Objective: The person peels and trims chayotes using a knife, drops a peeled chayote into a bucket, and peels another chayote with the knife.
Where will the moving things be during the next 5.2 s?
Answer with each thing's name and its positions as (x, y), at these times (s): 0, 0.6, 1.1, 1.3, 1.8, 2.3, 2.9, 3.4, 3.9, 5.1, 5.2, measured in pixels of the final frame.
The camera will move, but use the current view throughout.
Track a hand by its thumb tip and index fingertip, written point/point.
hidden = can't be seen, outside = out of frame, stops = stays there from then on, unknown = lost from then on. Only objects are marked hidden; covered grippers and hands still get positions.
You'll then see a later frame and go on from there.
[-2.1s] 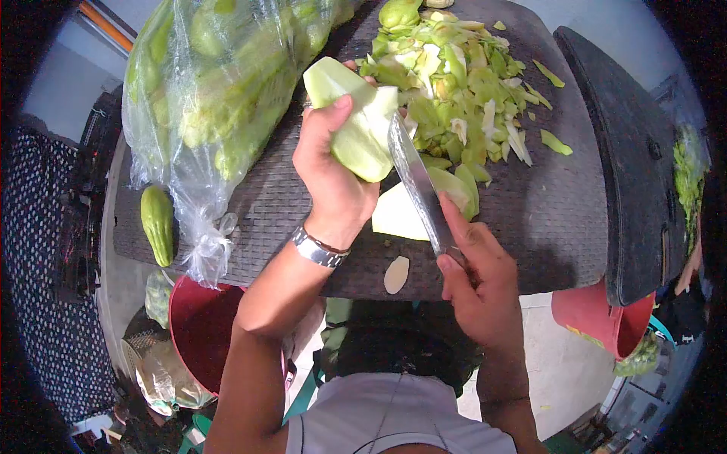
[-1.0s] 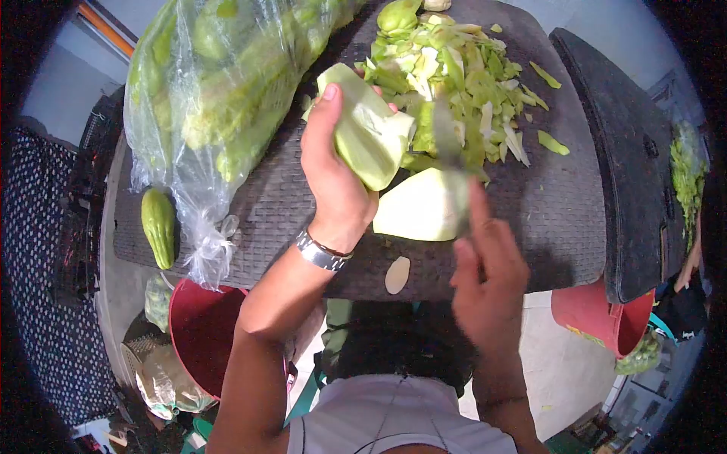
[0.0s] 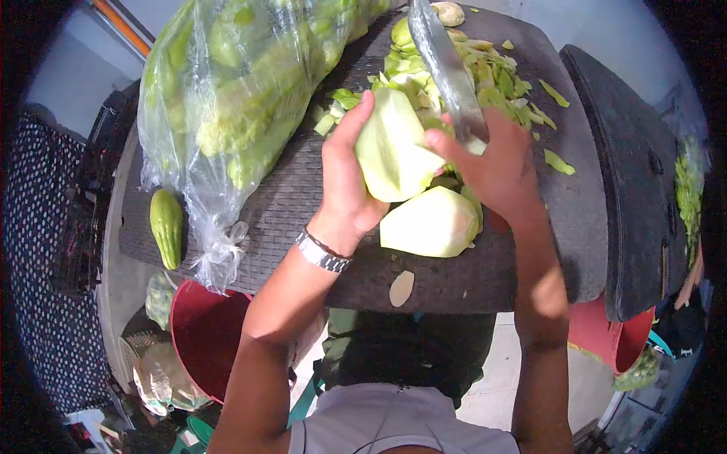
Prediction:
kitchen knife with red handle: (462, 102) (484, 97) (480, 94) (428, 126) (407, 170) (409, 166) (407, 158) (405, 163) (490, 92) (481, 92) (475, 93)
peeled chayote half: (395, 145) (396, 146) (405, 147) (392, 148) (389, 121) (395, 121) (390, 115) (393, 119) (396, 135) (417, 137) (419, 137)
left hand: (364, 91)/(413, 98) (374, 112)/(410, 105) (388, 119)/(414, 115) (383, 123)/(396, 109) (355, 110)/(393, 111) (365, 115)/(393, 111) (371, 117)/(371, 110) (378, 115)/(373, 109) (379, 108)/(395, 105) (437, 155)/(420, 123) (438, 153)/(420, 125)
right hand: (439, 139)/(460, 122) (463, 129)/(484, 121) (456, 121)/(478, 125) (423, 161)/(459, 140) (393, 214)/(438, 111) (396, 202)/(442, 126) (401, 190)/(443, 120) (397, 200)/(437, 129) (481, 112)/(496, 114) (484, 111)/(485, 118) (479, 118)/(483, 119)

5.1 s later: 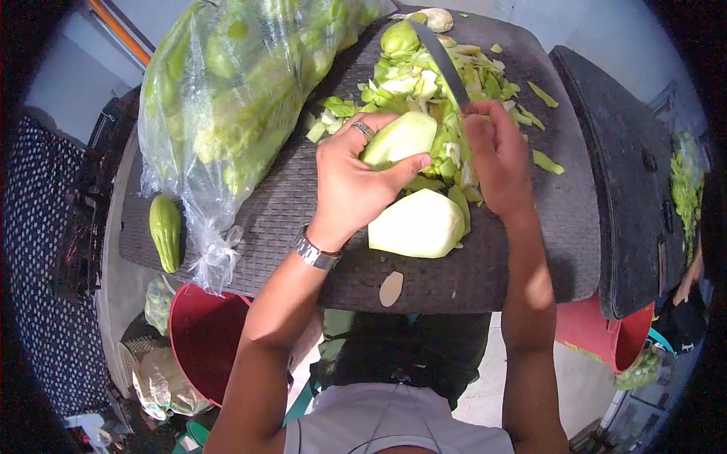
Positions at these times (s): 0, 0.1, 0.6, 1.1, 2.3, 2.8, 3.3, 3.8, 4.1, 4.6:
kitchen knife with red handle: (460, 95) (454, 96) (459, 96) (441, 110) (444, 116) (446, 87) (492, 50) (379, 149) (382, 148) (384, 145)
peeled chayote half: (400, 141) (402, 141) (176, 286) hidden hidden hidden hidden hidden hidden hidden
peeled chayote half: (417, 224) (417, 224) (417, 224) (417, 224) (436, 228) (402, 179) (382, 157) (391, 155) stops
left hand: (420, 157)/(402, 128) (420, 156)/(402, 129) (154, 283)/(166, 249) (255, 322)/(260, 318) (425, 250)/(429, 195) (418, 204)/(422, 158) (406, 171)/(408, 135) (401, 162)/(392, 124) (403, 162)/(388, 123) (408, 170)/(401, 137)
right hand: (461, 114)/(466, 120) (456, 120)/(464, 122) (455, 114)/(466, 130) (435, 125)/(457, 138) (440, 131)/(459, 148) (460, 117)/(470, 90) (462, 89)/(468, 92) (375, 183)/(416, 108) (377, 181)/(416, 111) (385, 173)/(418, 130)

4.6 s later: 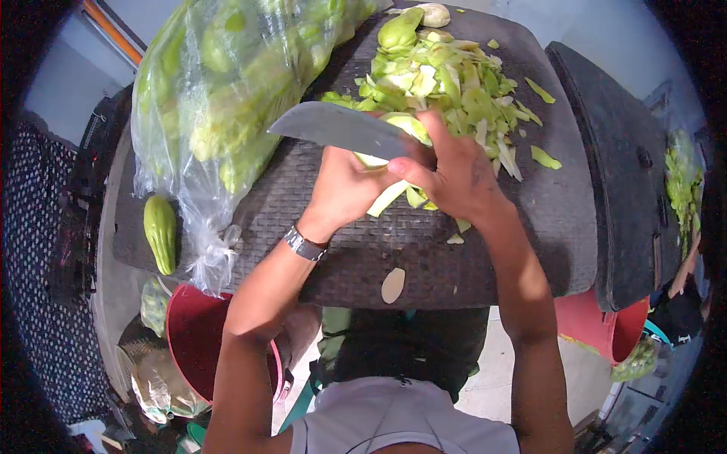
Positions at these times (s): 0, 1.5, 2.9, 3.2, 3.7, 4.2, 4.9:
kitchen knife with red handle: (386, 141) (431, 103) (449, 256) (447, 254) (440, 253) (435, 252) (411, 233)
peeled chayote half: (395, 157) (385, 152) (374, 146) (378, 149) (384, 152) (381, 150) (363, 147)
left hand: (411, 166)/(403, 133) (383, 156)/(375, 130) (346, 110)/(381, 111) (350, 113)/(384, 114) (358, 120)/(394, 116) (351, 114)/(391, 121) (321, 110)/(370, 105)
right hand: (389, 169)/(419, 125) (420, 129)/(414, 143) (457, 287)/(459, 227) (457, 285)/(459, 227) (443, 281)/(451, 221) (432, 281)/(442, 223) (445, 283)/(424, 238)

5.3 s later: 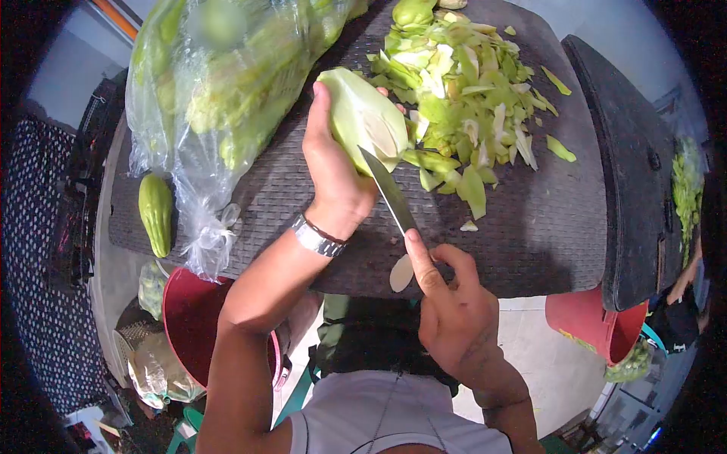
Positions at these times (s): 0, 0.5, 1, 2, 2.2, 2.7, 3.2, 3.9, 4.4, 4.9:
kitchen knife with red handle: (406, 225) (400, 194) (444, 223) (478, 217) (462, 226) (459, 236) (466, 250) (459, 249) (459, 249) (466, 246)
peeled chayote half: (363, 120) (371, 127) (373, 122) (386, 123) (386, 121) (389, 122) (394, 129) (399, 134) (401, 134) (407, 137)
left hand: (313, 86)/(363, 81) (329, 95)/(368, 91) (346, 87)/(374, 84) (358, 83)/(395, 83) (360, 84)/(390, 83) (365, 85)/(396, 87) (370, 86)/(407, 93) (376, 91)/(417, 102) (386, 91)/(418, 105) (389, 90)/(421, 106)
right hand: (430, 293)/(406, 238) (418, 267)/(408, 203) (447, 261)/(442, 199) (482, 243)/(493, 194) (471, 250)/(479, 199) (466, 264)/(473, 212) (478, 284)/(481, 232) (468, 278)/(471, 229) (469, 280)/(471, 232) (478, 270)/(479, 220)

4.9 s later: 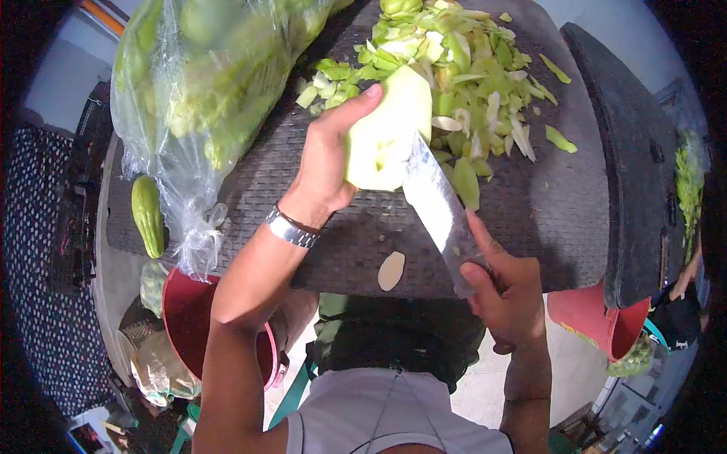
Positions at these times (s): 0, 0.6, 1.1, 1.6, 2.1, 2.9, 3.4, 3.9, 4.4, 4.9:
kitchen knife with red handle: (457, 244) (438, 230) (436, 236) (431, 233) (447, 242) (457, 176) (451, 120) (461, 128) (467, 152) (457, 233)
peeled chayote half: (389, 129) (383, 117) (382, 114) (386, 119) (406, 137) (385, 122) (392, 125) (377, 114) (384, 123) (377, 122)
left hand: (367, 80)/(404, 96) (340, 77)/(391, 80) (340, 79)/(384, 80) (354, 78)/(397, 84) (376, 85)/(426, 102) (351, 80)/(392, 81) (368, 83)/(406, 84) (343, 74)/(383, 76) (351, 81)/(393, 83) (349, 78)/(385, 82)
right hand: (469, 269)/(470, 216) (450, 262)/(451, 208) (445, 268)/(453, 217) (434, 265)/(442, 213) (452, 270)/(453, 216) (411, 204)/(471, 142) (405, 139)/(456, 93) (419, 145)/(466, 115) (462, 167)/(461, 152) (459, 257)/(470, 192)

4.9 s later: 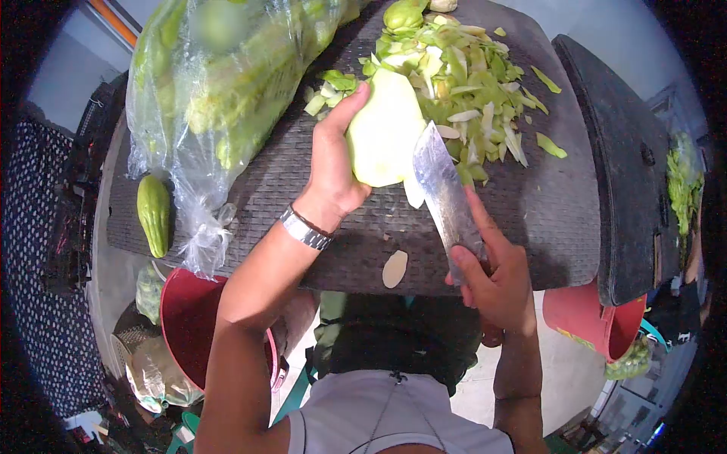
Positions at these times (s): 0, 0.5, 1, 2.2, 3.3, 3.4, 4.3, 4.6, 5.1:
kitchen knife with red handle: (458, 229) (447, 223) (441, 219) (440, 223) (446, 222) stops
peeled chayote half: (385, 128) (384, 128) (386, 127) (393, 136) (396, 137) (396, 143) (397, 140) (395, 138) (401, 144)
left hand: (361, 87)/(392, 92) (363, 86)/(392, 94) (359, 88)/(394, 94) (374, 88)/(410, 103) (373, 90)/(415, 103) (379, 92)/(415, 109) (379, 91)/(416, 106) (375, 88)/(415, 102) (378, 89)/(419, 107)
right hand: (460, 252)/(468, 193) (448, 248)/(460, 191) (441, 242)/(454, 185) (440, 249)/(449, 190) (446, 249)/(452, 189) (452, 251)/(456, 190) stops

